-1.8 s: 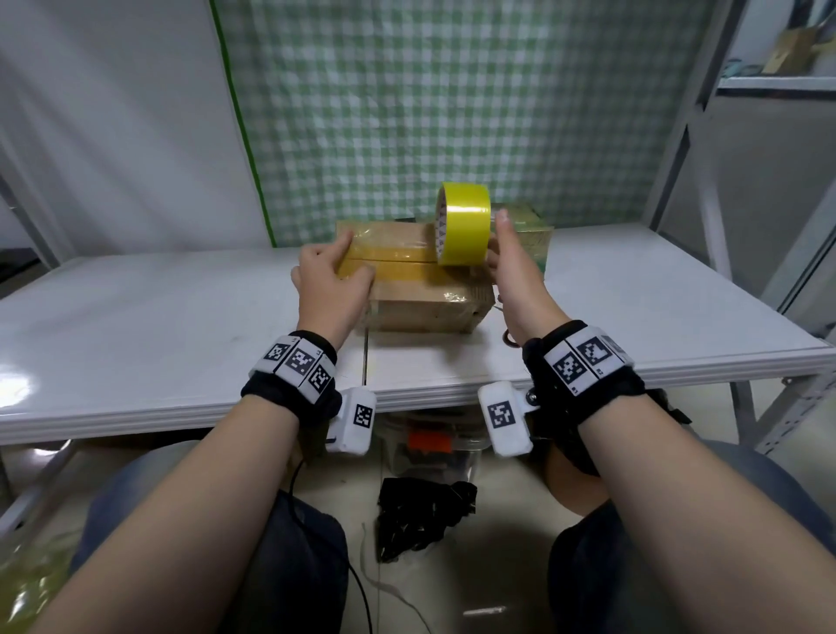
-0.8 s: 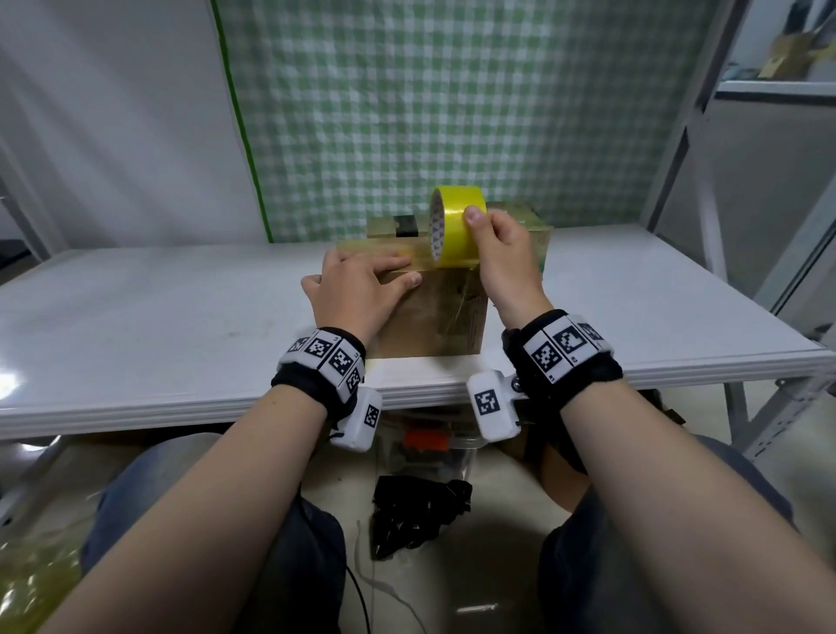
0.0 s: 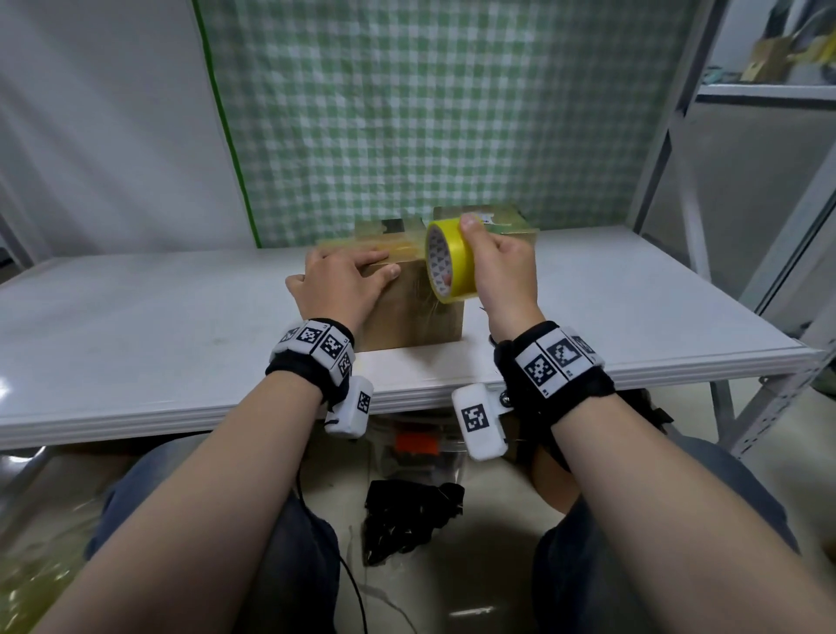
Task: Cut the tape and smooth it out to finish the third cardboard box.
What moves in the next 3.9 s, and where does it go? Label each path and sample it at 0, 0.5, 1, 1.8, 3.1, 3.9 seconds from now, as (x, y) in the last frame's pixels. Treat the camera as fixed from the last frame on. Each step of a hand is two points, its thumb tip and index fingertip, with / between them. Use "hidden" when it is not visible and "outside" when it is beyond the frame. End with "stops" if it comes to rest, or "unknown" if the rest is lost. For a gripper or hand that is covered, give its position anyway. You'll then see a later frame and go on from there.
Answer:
cardboard box with yellow tape and white label: (398, 294) (395, 292) (394, 291) (387, 269) (393, 302) (396, 295)
yellow tape roll: (451, 259) (453, 297) (446, 315) (448, 249) (438, 264) (441, 322)
left hand: (398, 262)/(387, 256) (397, 261)/(385, 255) (392, 266)/(387, 252) (336, 266)/(329, 232) (399, 286)/(389, 274) (396, 285)/(388, 272)
right hand: (463, 217)/(467, 265) (454, 252)/(467, 284) (456, 281)/(461, 303) (494, 231)/(455, 257) (437, 230)/(419, 267) (439, 292)/(436, 313)

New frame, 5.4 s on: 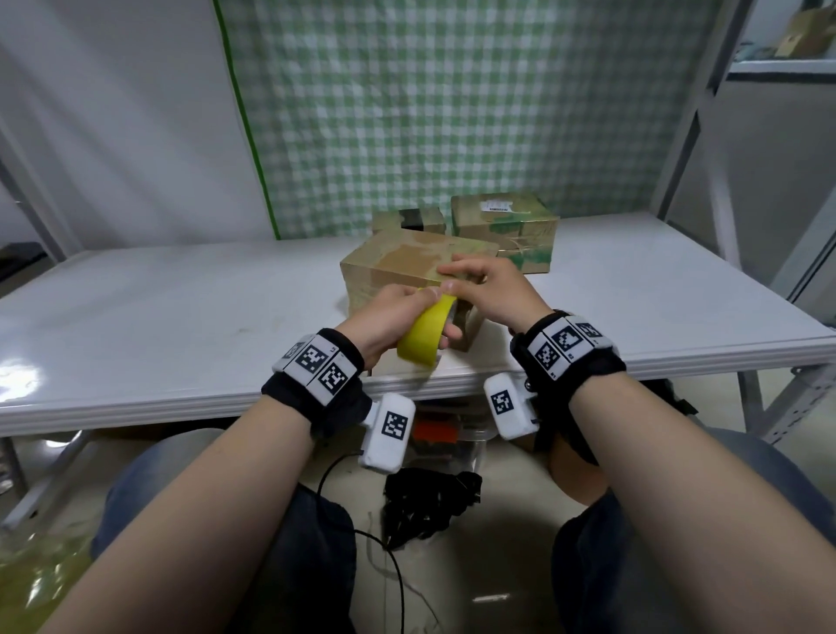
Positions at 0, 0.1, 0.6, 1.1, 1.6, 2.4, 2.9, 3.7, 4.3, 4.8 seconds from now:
cardboard box with yellow tape and white label: (411, 275) (411, 276) (414, 282) (436, 274) stops
yellow tape roll: (427, 329) (426, 339) (431, 367) (435, 364) (432, 364) (426, 364) (427, 369) (421, 373) (406, 378) (408, 351)
black-handled scissors: hidden hidden hidden (523, 319) (525, 326) (513, 339) (490, 340) (495, 342) (491, 346) (487, 352)
left hand: (437, 292)/(444, 308) (443, 295)/(446, 312) (447, 314)/(456, 344) (448, 316)/(449, 329) (446, 317)/(449, 331) (444, 318)/(443, 325) (448, 323)/(448, 334) (448, 329)/(445, 341) (436, 338)/(433, 348) (427, 306)/(426, 313)
right hand: (440, 286)/(436, 269) (444, 285)/(438, 268) (446, 279)/(441, 263) (512, 293)/(531, 307) (524, 344)/(554, 334) (514, 361)/(511, 352) (482, 354)/(487, 360) (485, 360)/(500, 359) (488, 370)/(498, 350) (478, 374)/(498, 353)

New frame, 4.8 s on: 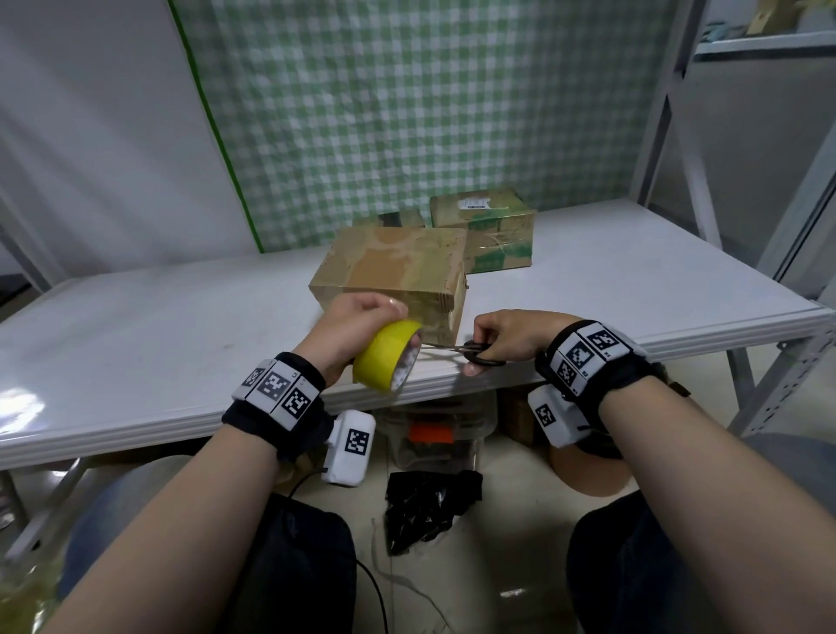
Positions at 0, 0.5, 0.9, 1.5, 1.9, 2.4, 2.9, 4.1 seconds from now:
cardboard box with yellow tape and white label: (392, 277) (392, 277) (392, 277) (392, 277) (392, 277) (392, 277) (379, 289) (382, 305)
yellow tape roll: (388, 356) (371, 303) (408, 321) (433, 312) (432, 318) (425, 317) (314, 312) hidden
black-handled scissors: (468, 350) (503, 285) (506, 315) (496, 323) stops
left hand: (404, 310)/(404, 316) (361, 259)/(365, 257) (401, 284)/(407, 278) (430, 289)/(426, 264) (428, 284)/(434, 268) (410, 281)/(418, 267) (311, 298)/(299, 278) (356, 254)/(350, 248)
right hand: (462, 373)/(482, 351) (478, 289)/(486, 289) (499, 298)/(518, 309) (435, 274)/(440, 276) (431, 271)/(436, 271) (421, 282)/(422, 285) (442, 252)/(425, 278) (427, 209)/(444, 236)

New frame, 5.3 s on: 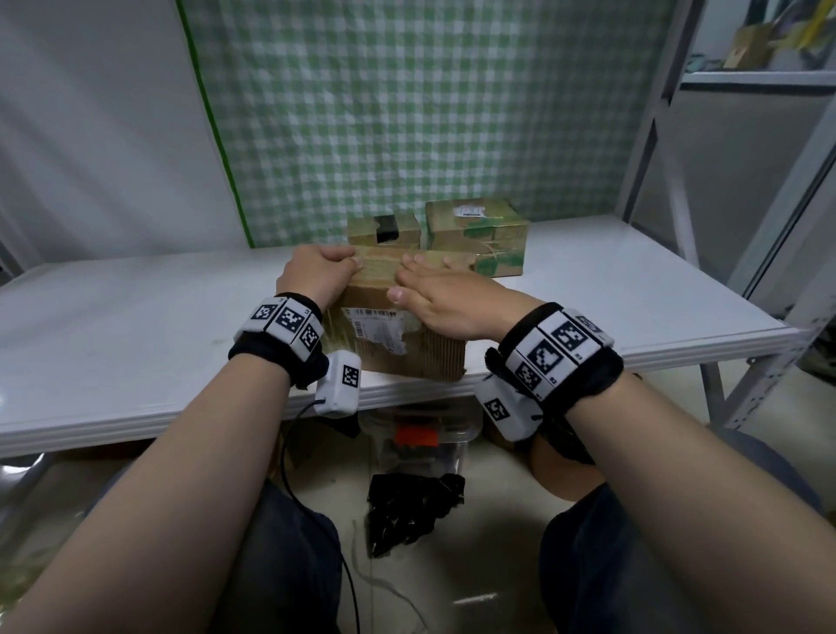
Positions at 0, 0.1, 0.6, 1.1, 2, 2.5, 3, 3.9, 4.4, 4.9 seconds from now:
left hand: (362, 256)/(358, 247) (362, 255)/(358, 247) (356, 253)/(353, 245) (336, 230)/(309, 244) (374, 284)/(336, 285) (373, 285)/(333, 287) (367, 280)/(329, 277) (353, 262)/(335, 258) (362, 266)/(340, 263) (362, 267)/(339, 262)
right hand: (394, 291)/(399, 273) (395, 305)/(401, 291) (451, 248)/(467, 238) (462, 244)/(457, 262) (420, 277)/(432, 261) (447, 244)/(453, 279) (451, 225)/(447, 248) (402, 277)/(419, 275) (405, 260)/(429, 242) (414, 237)/(435, 260)

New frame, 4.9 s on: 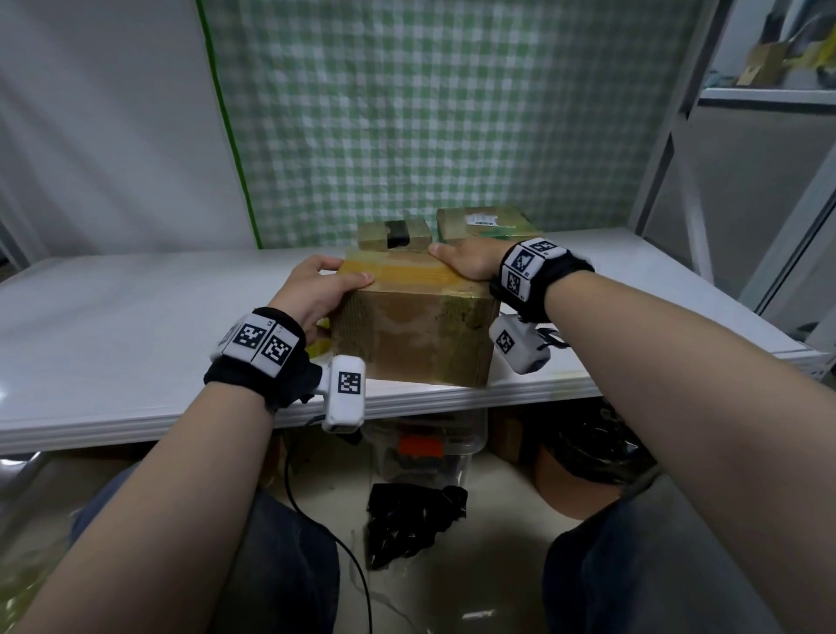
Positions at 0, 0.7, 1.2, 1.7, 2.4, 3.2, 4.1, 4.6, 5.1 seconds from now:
cardboard box with yellow tape and white label: (415, 318) (414, 317) (400, 303) (401, 333) (405, 333) (304, 197) (298, 258) stops
yellow tape roll: (319, 344) (319, 344) (319, 344) (319, 344) (319, 344) (319, 344) (319, 344) (393, 325) (398, 320)
black-handled scissors: (507, 336) (507, 336) (507, 336) (507, 336) (507, 336) (507, 336) (507, 336) (509, 323) (462, 315)
left hand: (374, 273)/(350, 267) (370, 274)/(347, 268) (339, 233)/(324, 246) (376, 291)/(338, 281) (374, 290)/(335, 285) (235, 187)/(246, 173) (319, 282)/(279, 277) (416, 322)/(390, 312) (413, 317)/(389, 305)
right hand: (428, 244)/(447, 268) (467, 234)/(471, 267) (461, 220)/(463, 260) (405, 303)/(428, 279) (458, 255)/(468, 282) (365, 170)/(368, 191) (399, 255)/(400, 259) (480, 345)/(512, 337) (456, 340)/(462, 316)

